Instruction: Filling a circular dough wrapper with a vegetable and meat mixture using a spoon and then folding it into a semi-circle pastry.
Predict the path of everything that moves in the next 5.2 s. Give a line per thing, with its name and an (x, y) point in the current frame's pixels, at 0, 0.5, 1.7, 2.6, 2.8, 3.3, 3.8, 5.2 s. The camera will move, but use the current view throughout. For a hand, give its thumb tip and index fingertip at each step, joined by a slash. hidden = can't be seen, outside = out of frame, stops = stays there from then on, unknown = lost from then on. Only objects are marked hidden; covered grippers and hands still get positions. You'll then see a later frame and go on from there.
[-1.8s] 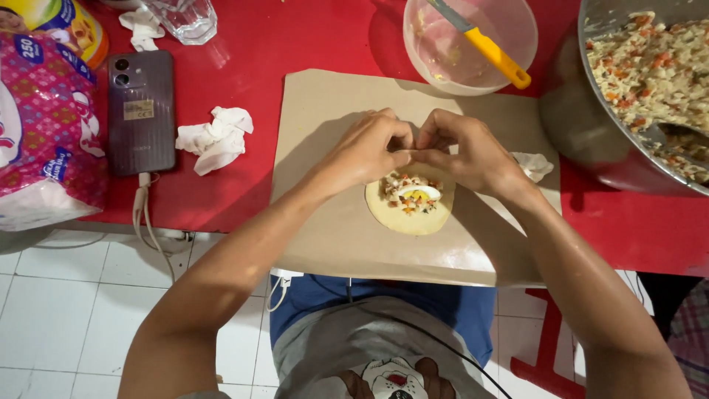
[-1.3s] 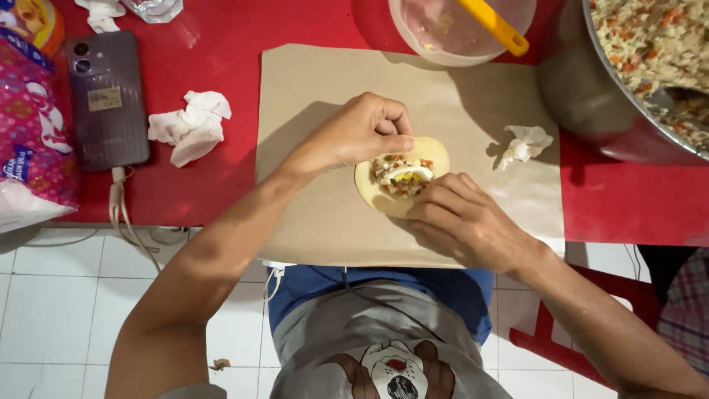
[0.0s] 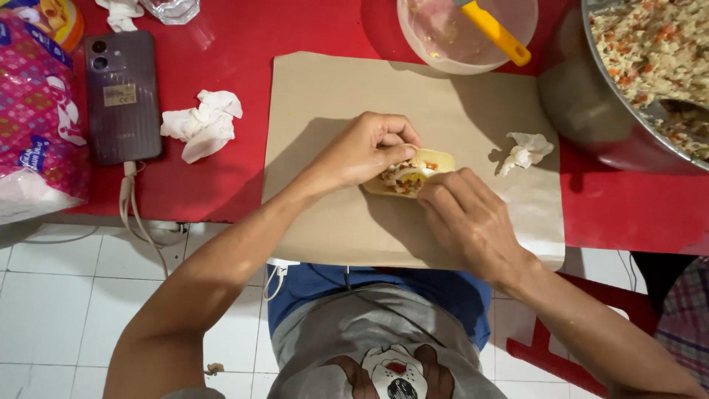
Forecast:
filled dough wrapper pastry: (410, 175) (404, 173) (415, 181) (413, 182) (413, 179) (426, 182) (429, 183) (415, 184)
left hand: (411, 154)/(422, 151) (421, 180)/(432, 155) (426, 197)/(446, 130) (422, 198)/(437, 155) (416, 191)/(427, 174) (433, 194)/(441, 173) (435, 183)/(446, 176) (390, 190)/(395, 168)
right hand: (422, 196)/(421, 198) (425, 170)/(422, 174) (434, 178)/(427, 175) (420, 181)/(425, 174) (419, 180)/(423, 177) (440, 195)/(448, 171) (443, 186)/(444, 176) (414, 190)/(412, 166)

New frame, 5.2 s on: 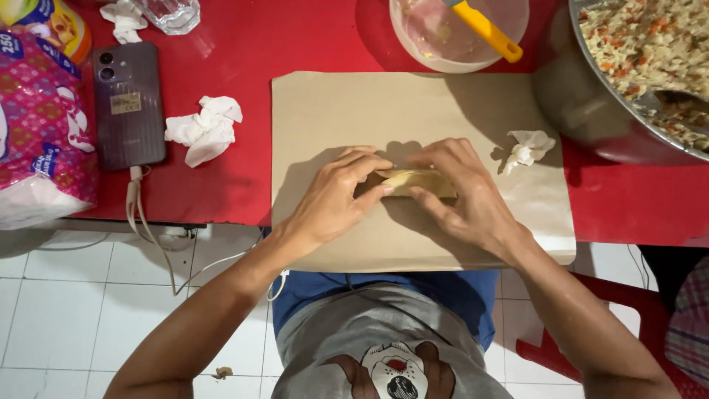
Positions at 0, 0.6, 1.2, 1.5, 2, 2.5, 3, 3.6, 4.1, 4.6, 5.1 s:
filled dough wrapper pastry: (412, 182) (397, 181) (397, 184) (392, 185) (416, 184) (419, 184) (428, 186) (444, 186) (444, 189) (444, 190) (416, 185)
left hand: (388, 189)/(392, 166) (386, 185)/(389, 177) (390, 194)/(387, 178) (386, 189)/(385, 187) (401, 188)/(406, 179) (409, 188)/(413, 173) (415, 187)/(421, 171) (442, 178)/(449, 176) (445, 185)/(453, 177) (446, 185)/(451, 181) (393, 198)/(402, 167)
right hand: (410, 188)/(408, 164) (404, 186)/(400, 177) (403, 193)/(397, 176) (395, 186)/(397, 184) (418, 187)/(417, 173) (425, 180)/(422, 168) (436, 188)/(436, 169) (454, 194)/(454, 175) (456, 186)/(452, 180) (454, 189)/(457, 184) (447, 186)/(447, 179)

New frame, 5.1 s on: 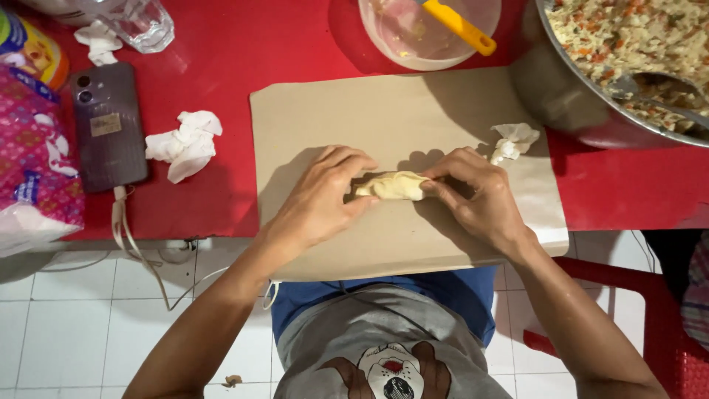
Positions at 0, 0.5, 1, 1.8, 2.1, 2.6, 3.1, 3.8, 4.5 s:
filled dough wrapper pastry: (395, 186) (385, 188) (361, 190) (351, 184) (379, 186) (379, 189) (351, 187) outside outside
left hand: (374, 201)/(380, 169) (367, 190)/(369, 183) (361, 196)/(362, 181) (352, 188)/(351, 181) (358, 185)/(364, 164) (382, 174)/(389, 172) (349, 126)/(353, 108) (351, 102)/(354, 106) (354, 123)/(356, 112)
right hand: (426, 184)/(426, 178) (401, 180)/(400, 170) (379, 187)/(376, 177) (364, 186)/(363, 182) (405, 159)/(397, 146) (393, 177)/(393, 170) (378, 202)/(361, 170) outside outside

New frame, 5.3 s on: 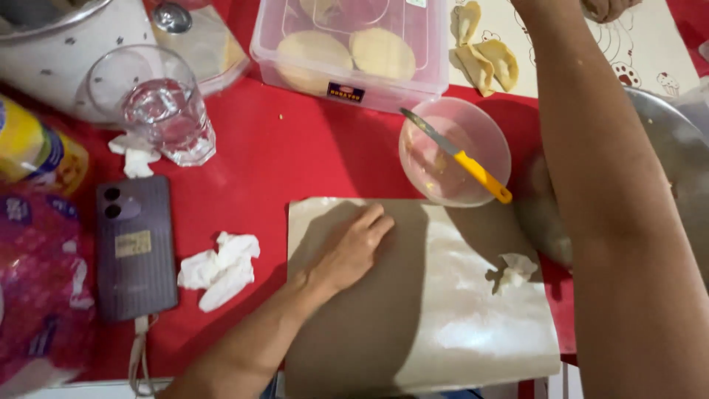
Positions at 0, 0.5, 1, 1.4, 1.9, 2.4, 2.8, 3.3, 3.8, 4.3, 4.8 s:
translucent plastic bowl with yellow-handled knife: (454, 152) (454, 152) (454, 152) (454, 152) (454, 152) (454, 152) (443, 170) (364, 50) (322, 8) (320, 43) hidden
left hand: (390, 233)/(388, 229) (378, 213)/(382, 202) (281, 52)/(256, 22) (266, 48)/(252, 36) (246, 50)/(242, 36) (250, 54)/(255, 45) (305, 113)/(262, 85) (301, 257)/(287, 224) (302, 269)/(282, 256) (308, 306)/(291, 283) (284, 339)/(266, 334)

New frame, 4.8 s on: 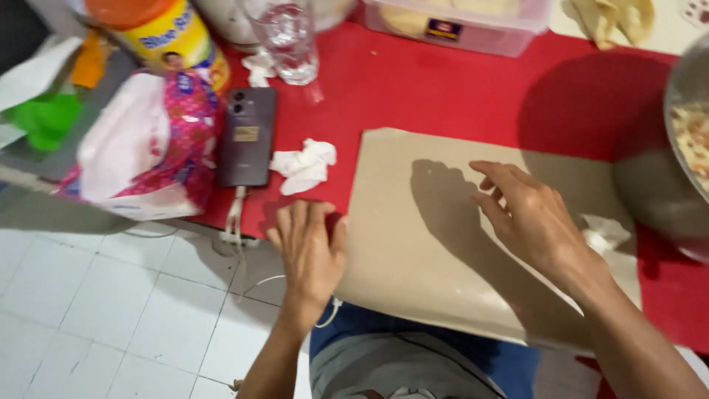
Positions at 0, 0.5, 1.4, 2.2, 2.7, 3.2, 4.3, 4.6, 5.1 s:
brown paper sheet: (487, 235) (487, 235) (444, 193) (435, 196) (435, 184) (447, 177) (474, 182) (425, 181) (426, 190)
small crumpled white tissue: (604, 234) (611, 237) (597, 244) (592, 254) (636, 218) (647, 241) (539, 255) (512, 258) (487, 270)
left hand: (345, 222)/(331, 214) (355, 217)/(341, 216) (318, 174)/(313, 154) (324, 191)/(338, 160) (321, 195)/(330, 157) (333, 198)/(333, 160) (359, 227)/(348, 188) (377, 199)/(367, 174) (383, 206)/(360, 147)
right hand: (480, 199)/(474, 168) (606, 254)/(624, 225) (611, 244)/(595, 242) (569, 254)/(589, 272) (598, 229)/(608, 209) (682, 225)/(623, 215) (535, 223)/(548, 220) (498, 254)/(471, 222) (488, 270)/(452, 249)

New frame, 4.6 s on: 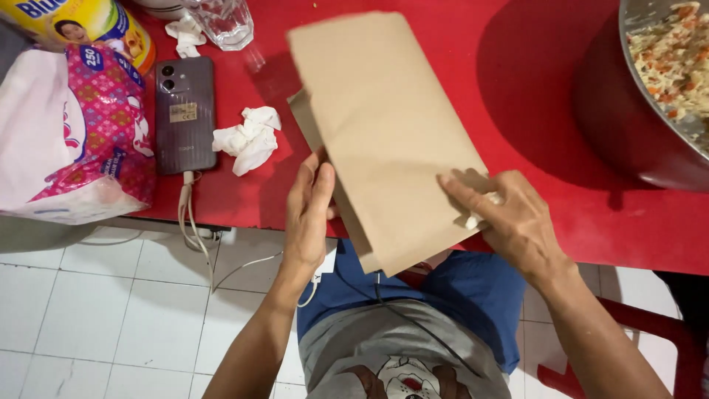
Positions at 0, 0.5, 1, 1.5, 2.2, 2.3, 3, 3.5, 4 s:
brown paper sheet: (388, 144) (389, 154) (400, 169) (402, 171) (392, 74) (415, 33) outside outside outside
small crumpled white tissue: (483, 211) (461, 227) (433, 137) (432, 164) (496, 110) (522, 76) outside outside hidden
left hand: (337, 169)/(325, 145) (347, 176)/(311, 115) (350, 179)/(342, 130) (346, 180)/(337, 131) (322, 90)/(300, 19) (324, 31)/outside outside outside outside
right hand: (470, 210)/(439, 180) (462, 227)/(423, 211) (412, 133)/(404, 99) (410, 158)/(389, 120) (466, 107)/(471, 128) (485, 78)/(490, 72) outside outside outside

